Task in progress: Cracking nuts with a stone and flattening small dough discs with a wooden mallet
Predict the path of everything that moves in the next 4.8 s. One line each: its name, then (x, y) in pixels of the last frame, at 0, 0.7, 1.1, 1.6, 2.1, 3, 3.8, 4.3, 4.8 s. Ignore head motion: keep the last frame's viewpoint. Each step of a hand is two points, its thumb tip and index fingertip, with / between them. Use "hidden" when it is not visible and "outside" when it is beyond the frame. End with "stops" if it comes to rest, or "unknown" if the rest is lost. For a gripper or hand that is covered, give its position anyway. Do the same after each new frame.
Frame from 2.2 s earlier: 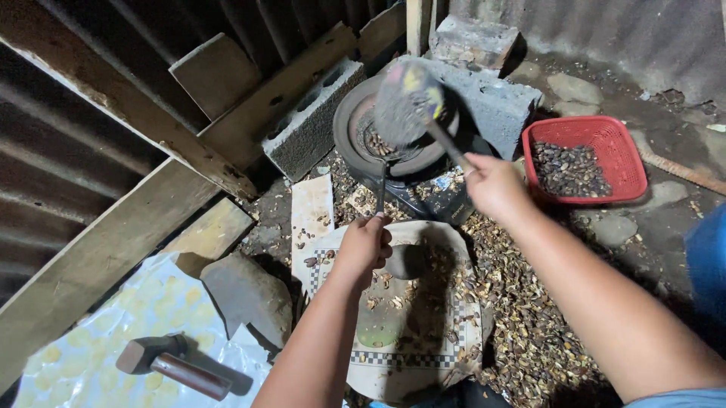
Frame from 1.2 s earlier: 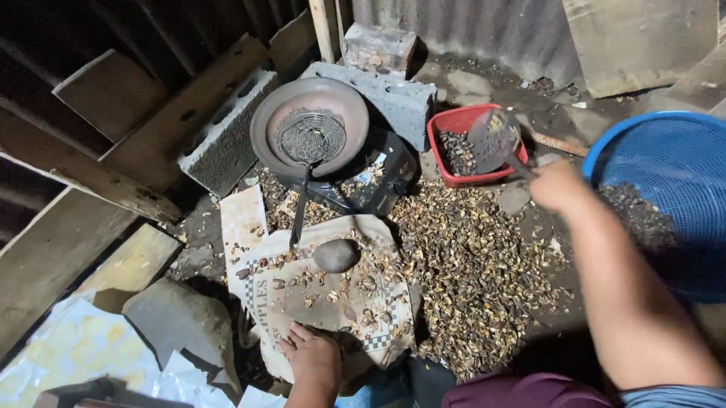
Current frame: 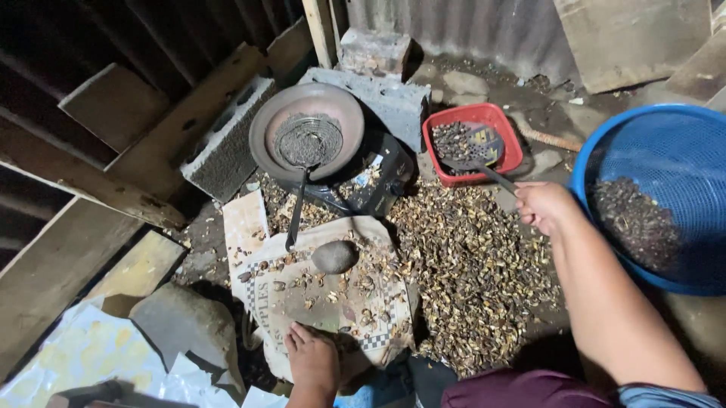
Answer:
perforated metal skimmer: (476, 151) (486, 147) (467, 128) (369, 99) (336, 113) (317, 124) (466, 93) (475, 122) (475, 122)
wire strainer ladle: (307, 156) (307, 156) (299, 158) (283, 141) (254, 120) (249, 117) (302, 148) (303, 147) (309, 119)
left hand: (326, 350)/(308, 336) (303, 312)/(294, 321) (277, 219)/(295, 230) (262, 214)/(280, 219) (227, 200)/(249, 205) (213, 204)/(240, 208) (292, 222)/(313, 225) (292, 277)/(291, 270) (250, 301)/(239, 301)
right hand: (522, 193)/(511, 188) (544, 210)/(535, 199) (539, 200)/(528, 183) (431, 152)/(423, 140) (376, 156)/(371, 143) (367, 170)/(355, 156) (467, 191)/(468, 174) (320, 208)/(328, 209) (379, 181)/(371, 162)

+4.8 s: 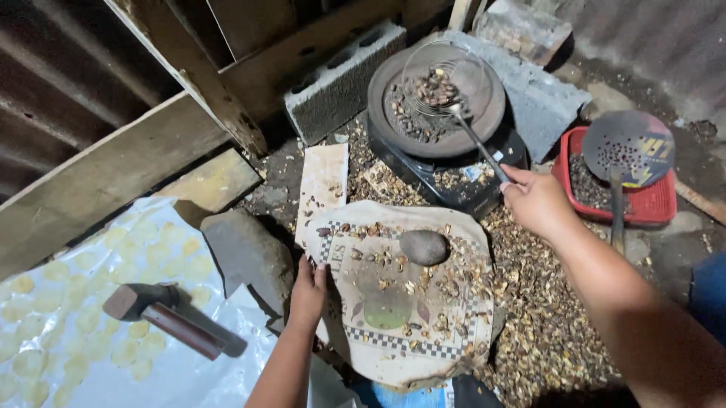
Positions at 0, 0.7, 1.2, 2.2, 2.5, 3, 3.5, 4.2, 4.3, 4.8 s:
wire strainer ladle: (450, 96) (438, 120) (452, 126) stops
round grey stone: (423, 247) (423, 247) (436, 234) (416, 305) (420, 307) (420, 307) (420, 307) (410, 304) (428, 296) (430, 273)
left hand: (319, 263)/(304, 257) (312, 266)/(311, 264) (341, 263)/(330, 247) (329, 271)/(315, 258) (375, 262)/(375, 261) (344, 242)/(355, 239) (354, 235)/(363, 231) (394, 260)/(396, 255) (405, 279)/(403, 269) (402, 284)/(399, 277)
right hand: (507, 192)/(502, 167) (483, 199)/(484, 178) (431, 260)/(427, 213) (422, 315)/(406, 288) (511, 198)/(524, 160) (442, 122)/(451, 126) (425, 131)/(424, 121) (418, 328)/(394, 301) (430, 315)/(415, 284) (426, 286)/(425, 257)

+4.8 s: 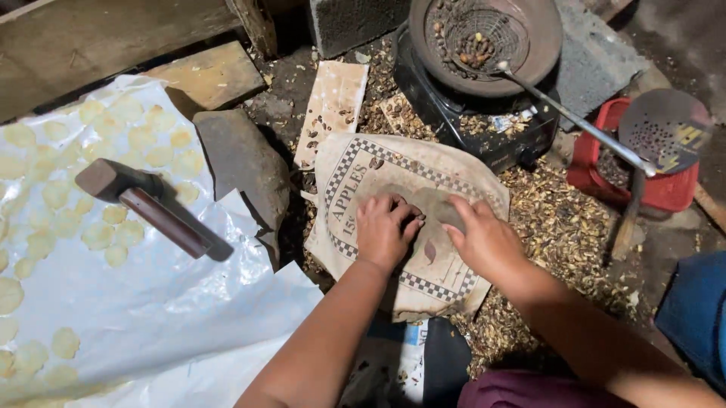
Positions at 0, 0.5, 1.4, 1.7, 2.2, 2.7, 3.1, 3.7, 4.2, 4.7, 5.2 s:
round grey stone: (451, 214) (437, 204) (420, 201) (415, 190) (417, 203) (410, 190) (409, 203) (397, 198) (382, 198) (390, 203) (382, 186)
left hand: (418, 221)/(415, 213) (402, 217)/(399, 210) (396, 217)/(390, 204) (380, 217)/(379, 202) (393, 211)/(384, 204) (371, 211)/(370, 202) (390, 211)/(382, 202) (375, 205)/(368, 202) (372, 218)/(361, 201) (365, 207)/(361, 184) (373, 221)/(349, 192)
right hand: (445, 227)/(450, 197) (431, 223)/(438, 199) (413, 217)/(414, 186) (405, 209)/(411, 178) (410, 210)/(414, 182) (403, 202)/(414, 178) (404, 217)/(407, 188) (398, 206)/(403, 182) (385, 207)/(383, 175) (389, 218)/(384, 194) (383, 203)/(385, 176)

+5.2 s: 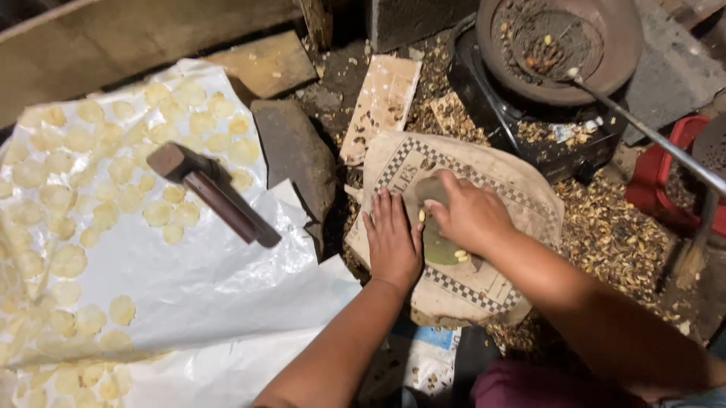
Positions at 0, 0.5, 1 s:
round grey stone: (431, 192) (467, 179) (488, 187)
left hand: (420, 226)/(398, 195) (422, 228)/(402, 198) (434, 235)/(435, 212)
right hand: (432, 209)/(435, 182) (464, 201)/(463, 168) (456, 231)/(455, 230)

